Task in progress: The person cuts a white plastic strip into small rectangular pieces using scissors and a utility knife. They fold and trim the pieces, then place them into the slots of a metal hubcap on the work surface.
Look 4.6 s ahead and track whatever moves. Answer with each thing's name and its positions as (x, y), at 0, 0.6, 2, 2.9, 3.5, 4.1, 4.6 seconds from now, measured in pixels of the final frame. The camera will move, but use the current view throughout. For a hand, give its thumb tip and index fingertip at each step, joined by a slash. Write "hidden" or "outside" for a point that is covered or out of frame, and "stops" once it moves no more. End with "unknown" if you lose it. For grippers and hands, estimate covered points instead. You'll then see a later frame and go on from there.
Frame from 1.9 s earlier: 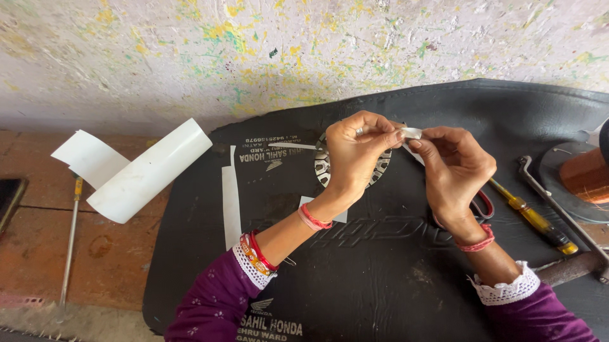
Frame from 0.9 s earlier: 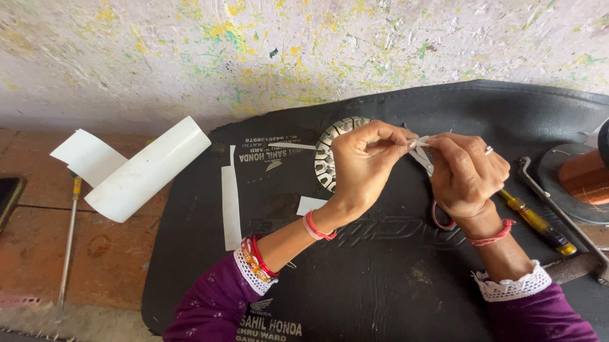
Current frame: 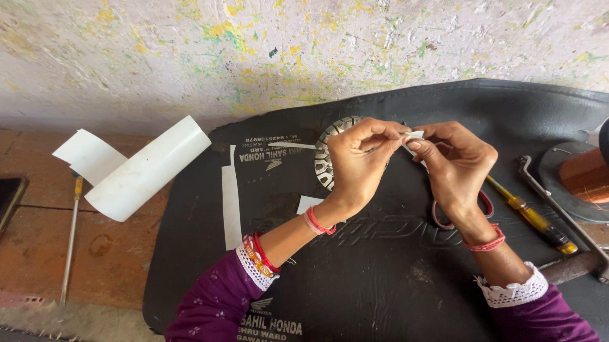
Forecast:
round slotted metal hubcap (stator): (346, 156) (346, 156) (346, 156) (365, 167) (371, 171) (377, 171) (378, 171)
small folded white plastic piece: (413, 136) (407, 139) (409, 132) (395, 140) (399, 143) (404, 143) hidden
left hand: (402, 136)/(398, 136) (397, 136)/(394, 139) (364, 101)/(363, 90) (382, 129)/(389, 135) (391, 135)/(397, 138) (398, 141)/(403, 141) (397, 143)/(401, 143)
right hand: (414, 138)/(418, 133) (409, 141)/(411, 140) (413, 138)/(413, 131) (402, 146)/(401, 142) (407, 145)/(405, 150) (408, 146)/(411, 161) (409, 147)/(410, 162)

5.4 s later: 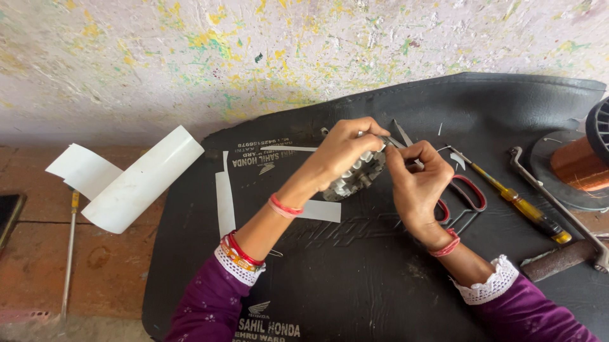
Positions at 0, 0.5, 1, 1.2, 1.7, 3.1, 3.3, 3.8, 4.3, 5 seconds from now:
right hand: (390, 147)/(395, 161) (389, 148)/(395, 161) (391, 148)/(397, 160) (395, 146)/(397, 160) (389, 148)/(390, 157) (382, 150)/(387, 145) stops

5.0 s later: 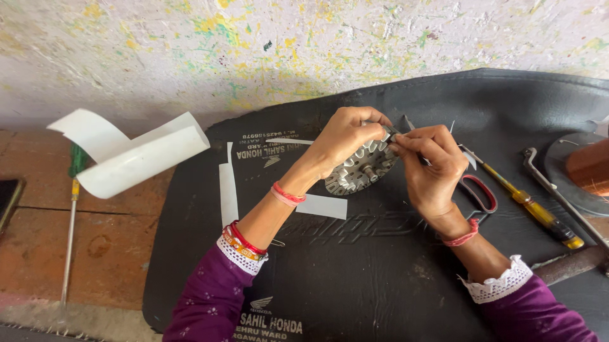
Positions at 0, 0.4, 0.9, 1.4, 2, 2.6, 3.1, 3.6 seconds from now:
round slotted metal hubcap (stator): (362, 163) (363, 162) (360, 163) (359, 163) (358, 162) (357, 155) (354, 157) (346, 161)
left hand: (383, 132)/(389, 133) (381, 132)/(386, 132) (381, 133)/(387, 133) (379, 133)/(386, 134) (375, 134)/(384, 134) (368, 143)/(379, 123) (360, 142)/(374, 133) (345, 148)/(361, 141)
right hand: (395, 142)/(399, 139) (393, 143)/(406, 131) (394, 145)/(397, 138) (395, 143)/(398, 136) (390, 148)/(389, 126) (387, 150)/(396, 123) (397, 168)/(388, 161) (429, 128)/(421, 120)

